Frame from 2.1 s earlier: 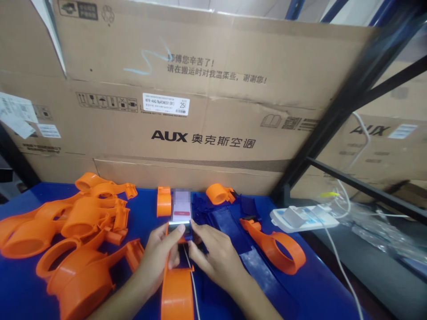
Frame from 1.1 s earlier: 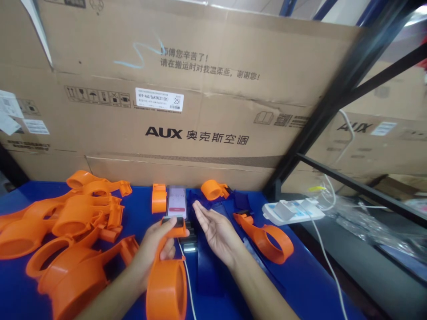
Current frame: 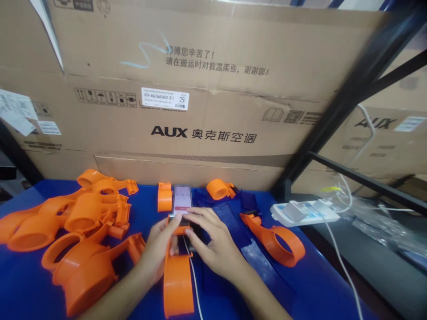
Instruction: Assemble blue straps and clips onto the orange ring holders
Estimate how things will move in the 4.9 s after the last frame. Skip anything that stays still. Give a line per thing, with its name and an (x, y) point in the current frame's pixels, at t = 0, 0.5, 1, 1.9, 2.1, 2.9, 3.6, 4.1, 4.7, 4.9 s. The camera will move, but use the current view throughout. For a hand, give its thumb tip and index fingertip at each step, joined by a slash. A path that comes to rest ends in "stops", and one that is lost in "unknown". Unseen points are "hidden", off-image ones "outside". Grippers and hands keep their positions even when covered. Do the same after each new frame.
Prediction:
orange ring holder: (177, 276) (165, 262) (169, 272) (177, 280) (159, 263) (159, 231) (145, 204) (144, 199) (142, 208) (142, 208)
orange ring holder: (277, 243) (277, 243) (277, 243) (277, 243) (277, 243) (277, 243) (277, 243) (277, 243) (273, 242) (269, 239)
metal clip: (175, 215) (153, 205) (163, 210) (188, 219) (213, 204) (181, 271) stops
left hand: (180, 213)/(184, 222) (152, 204)/(167, 214) (163, 211)/(175, 220) (183, 217)/(185, 229) (155, 203)/(168, 216) (132, 196)/(150, 198) (131, 210)/(131, 191) (148, 196)/(140, 197) (180, 257)/(186, 244) (197, 240)/(203, 240)
right hand: (191, 229)/(182, 216) (191, 232)/(185, 225) (177, 245)/(181, 244) (194, 219)/(190, 219) (217, 207)/(215, 210) (182, 259)/(177, 233) (187, 244)/(181, 224) (211, 229)/(202, 225) (276, 225)/(275, 219) (273, 233)/(269, 224)

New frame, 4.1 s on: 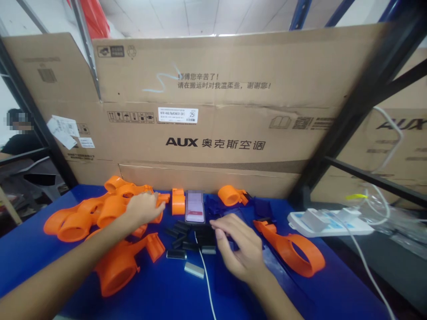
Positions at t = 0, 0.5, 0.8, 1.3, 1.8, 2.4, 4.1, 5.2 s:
orange ring holder: (294, 251) (288, 251) (283, 247) (253, 241) (199, 256) (201, 262) (196, 274) (207, 273)
metal clip: hidden hidden hidden (225, 200) (199, 207) (202, 211) (202, 216) (202, 224)
blue strap: hidden hidden hidden (243, 217) (202, 228) (204, 232) (247, 216) hidden
left hand: (163, 200)/(157, 200) (192, 250)/(198, 239) (208, 239)/(213, 240) (217, 226)/(218, 214) (197, 211)/(199, 210) (201, 214)/(205, 209) (198, 216)/(199, 227) (209, 224)/(208, 227)
right hand: (220, 228)/(212, 224) (290, 233)/(290, 228) (287, 240)/(283, 232) (266, 246)/(257, 221) (211, 213)/(210, 219) (212, 226)/(214, 235) (251, 209)/(250, 205) (215, 236)/(209, 213)

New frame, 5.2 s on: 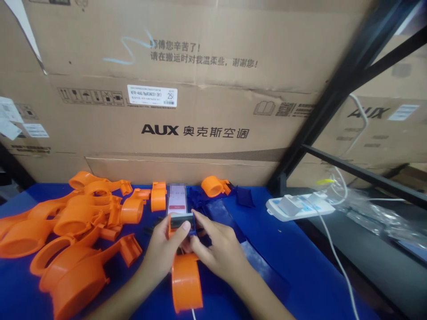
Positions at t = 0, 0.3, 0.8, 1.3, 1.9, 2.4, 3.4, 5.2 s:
metal clip: (181, 220) (182, 223) (178, 213) (177, 216) (176, 219) (180, 222) (187, 229) hidden
left hand: (189, 221)/(189, 223) (191, 222)/(189, 232) (180, 210)/(183, 222) (181, 209)/(183, 215) (185, 215)/(186, 215) (184, 215)/(184, 219) (194, 227)/(195, 227) unknown
right hand: (196, 233)/(190, 208) (198, 233)/(191, 211) (193, 231)/(188, 208) (196, 231)/(187, 214) (198, 233)/(189, 214) (193, 231)/(188, 213) (235, 197)/(230, 194) (180, 239)/(178, 237)

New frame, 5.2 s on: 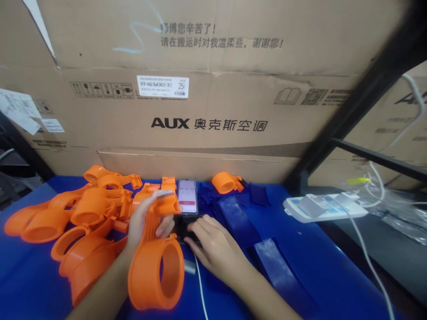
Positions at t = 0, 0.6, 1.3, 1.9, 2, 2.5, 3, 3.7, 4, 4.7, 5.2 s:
orange ring holder: hidden (163, 265) (182, 273) (168, 258) (159, 250) (161, 254) (177, 253) (257, 214) (316, 245) (293, 252) (293, 252)
orange ring holder: (225, 183) (225, 183) (225, 183) (225, 183) (225, 183) (225, 183) (225, 183) (225, 183) (225, 183) (223, 180) (233, 166)
metal clip: hidden (171, 196) (192, 209) (219, 199) (208, 220) hidden hidden (184, 267) stops
right hand: (191, 235)/(189, 234) (199, 224)/(191, 217) (203, 219)/(195, 207) (224, 203)/(223, 205) (220, 211)/(220, 215) (189, 265)/(190, 268) (184, 289)/(175, 228) (270, 208)/(259, 190) (327, 240)/(320, 226) (232, 184)/(229, 171) (244, 166)/(239, 158)

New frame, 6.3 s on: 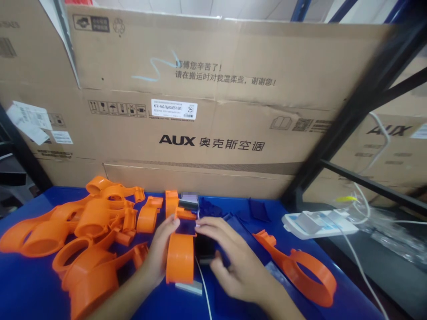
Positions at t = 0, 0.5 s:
orange ring holder: (180, 252) (192, 282)
blue strap: (186, 227) (193, 244)
left hand: (180, 218)/(185, 216) (187, 223)/(190, 219)
right hand: (215, 248)/(196, 229) (201, 233)/(203, 243)

